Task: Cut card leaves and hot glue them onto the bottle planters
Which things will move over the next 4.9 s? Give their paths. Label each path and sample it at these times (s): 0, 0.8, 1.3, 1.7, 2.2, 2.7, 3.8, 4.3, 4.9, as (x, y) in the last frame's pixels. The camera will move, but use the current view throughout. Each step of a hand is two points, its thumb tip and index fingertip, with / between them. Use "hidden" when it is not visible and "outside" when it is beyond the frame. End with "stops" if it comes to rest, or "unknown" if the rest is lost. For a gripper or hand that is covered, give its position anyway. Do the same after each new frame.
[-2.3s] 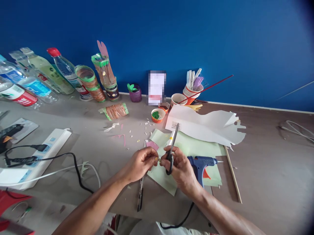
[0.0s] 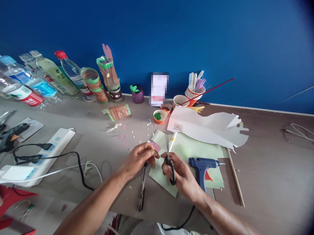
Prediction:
black-handled scissors: (169, 161) (178, 149) (177, 150) (176, 151) (169, 160) (161, 165) (160, 164) (160, 165) (161, 167)
small green card leaf: (156, 153) (164, 159) (164, 159) (163, 158) (156, 153) (155, 154) stops
left hand: (157, 151)/(154, 155) (166, 161)/(161, 160) (165, 160)/(161, 161) (163, 161)/(161, 161) (156, 156)/(153, 156) (156, 155)/(152, 155) (156, 156)/(153, 155) (155, 156)/(153, 157) (154, 156)/(152, 156)
right hand: (163, 165)/(162, 159) (168, 155)/(172, 148) (166, 157)/(171, 149) (164, 157)/(170, 150) (161, 167)/(162, 159) (159, 174)/(158, 169) (157, 172)/(157, 171) (158, 173)/(158, 172) (159, 175)/(158, 173)

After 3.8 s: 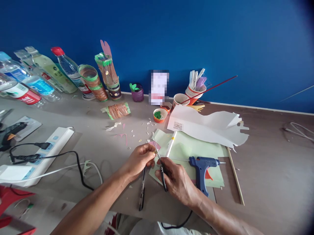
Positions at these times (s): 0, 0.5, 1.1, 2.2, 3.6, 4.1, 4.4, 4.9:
black-handled scissors: (160, 163) (160, 164) (161, 166) (169, 154) (163, 156) (159, 161) (156, 161) (156, 158)
small green card leaf: (156, 153) (155, 153) (154, 154) (151, 148) (132, 133) (138, 136) (141, 137) (145, 140)
left hand: (157, 155)/(153, 155) (155, 155)/(153, 156) (154, 155)/(153, 156) (152, 148)/(150, 150) (134, 132)/(129, 134) (141, 135)/(137, 138) (142, 136)/(139, 139) (145, 138)/(143, 142)
right hand: (158, 171)/(158, 170) (158, 172)/(158, 171) (160, 174)/(159, 172) (167, 163)/(166, 152) (167, 167)/(166, 156) (162, 172)/(159, 164) (159, 176)/(158, 172) (157, 178)/(160, 177)

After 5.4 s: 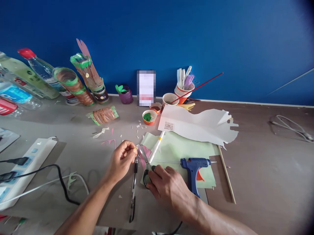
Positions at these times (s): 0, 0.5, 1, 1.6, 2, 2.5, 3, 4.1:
black-handled scissors: (147, 164) (147, 174) stops
small green card leaf: (136, 148) (141, 155) (150, 168) (154, 167) (159, 164) (160, 164) (160, 163) (153, 186)
bottle planter with pale green leaves: (104, 116) (104, 116) (104, 116) (104, 116) (104, 116) (104, 116) (104, 116) (147, 152)
left hand: (136, 148)/(135, 152) (142, 154)/(140, 157) (149, 168)/(147, 170) (143, 159)/(144, 161) (130, 148)/(131, 148) (100, 130)/(98, 132) (101, 126)/(97, 126) (131, 156)/(135, 162)
right hand: (149, 181)/(151, 182) (157, 168)/(150, 164) (156, 169)/(151, 173) (158, 166)/(159, 174) (160, 165)/(163, 170) (161, 164)/(164, 169) (160, 163)/(164, 169) (154, 184)/(151, 189)

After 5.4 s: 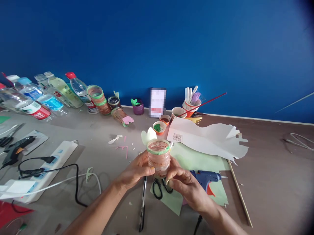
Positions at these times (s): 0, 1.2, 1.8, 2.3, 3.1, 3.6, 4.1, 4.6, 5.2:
small green card leaf: (167, 181) (167, 181) (168, 177) (171, 172) hidden hidden hidden hidden hidden
bottle planter with pale green leaves: (159, 158) (159, 161) (159, 161) (157, 161) (146, 149) (138, 143) (138, 142) (138, 142) (130, 138)
left hand: (156, 171)/(166, 155) (153, 167)/(156, 144) (157, 170)/(148, 139) (159, 173)/(153, 142) (153, 158)/(135, 135) (146, 149)/(127, 131) (145, 149)/(125, 130) (146, 148)/(125, 130) (140, 144)/(118, 129)
right hand: (169, 180)/(169, 184) (167, 179)/(168, 185) (169, 175)/(169, 181) (171, 171)/(172, 176) (166, 153)/(163, 157) (162, 149)/(161, 153) (170, 156)/(166, 160) (168, 155)/(166, 160) (153, 151)/(150, 156)

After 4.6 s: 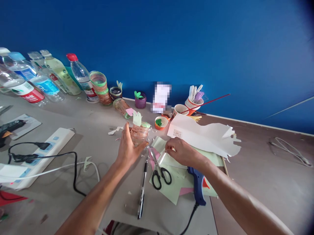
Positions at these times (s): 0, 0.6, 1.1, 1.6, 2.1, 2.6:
bottle planter with pale green leaves: (140, 134) (132, 130) (133, 130) (142, 135) (152, 142) (149, 148)
left hand: (148, 141)/(128, 122) (142, 136)/(120, 119) (142, 136)/(121, 120) (148, 143)/(129, 122) (146, 145)/(146, 129) (145, 144)/(149, 134)
right hand: (169, 149)/(166, 153) (154, 145)/(150, 149) (145, 141)/(145, 144) (149, 138)/(151, 125) unknown

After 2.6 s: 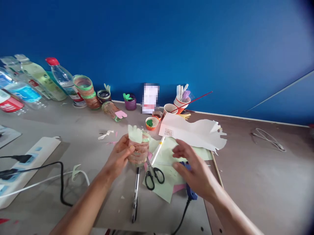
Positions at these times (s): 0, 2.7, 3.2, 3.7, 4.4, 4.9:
blue hot glue gun: (189, 178) (174, 149) (162, 156) (157, 157) (155, 162) (155, 163)
right hand: (175, 162)/(175, 143) (165, 158)/(161, 154) (156, 164)/(153, 170) (151, 167)/(150, 171) (147, 170)/(149, 173) (147, 171)/(151, 175)

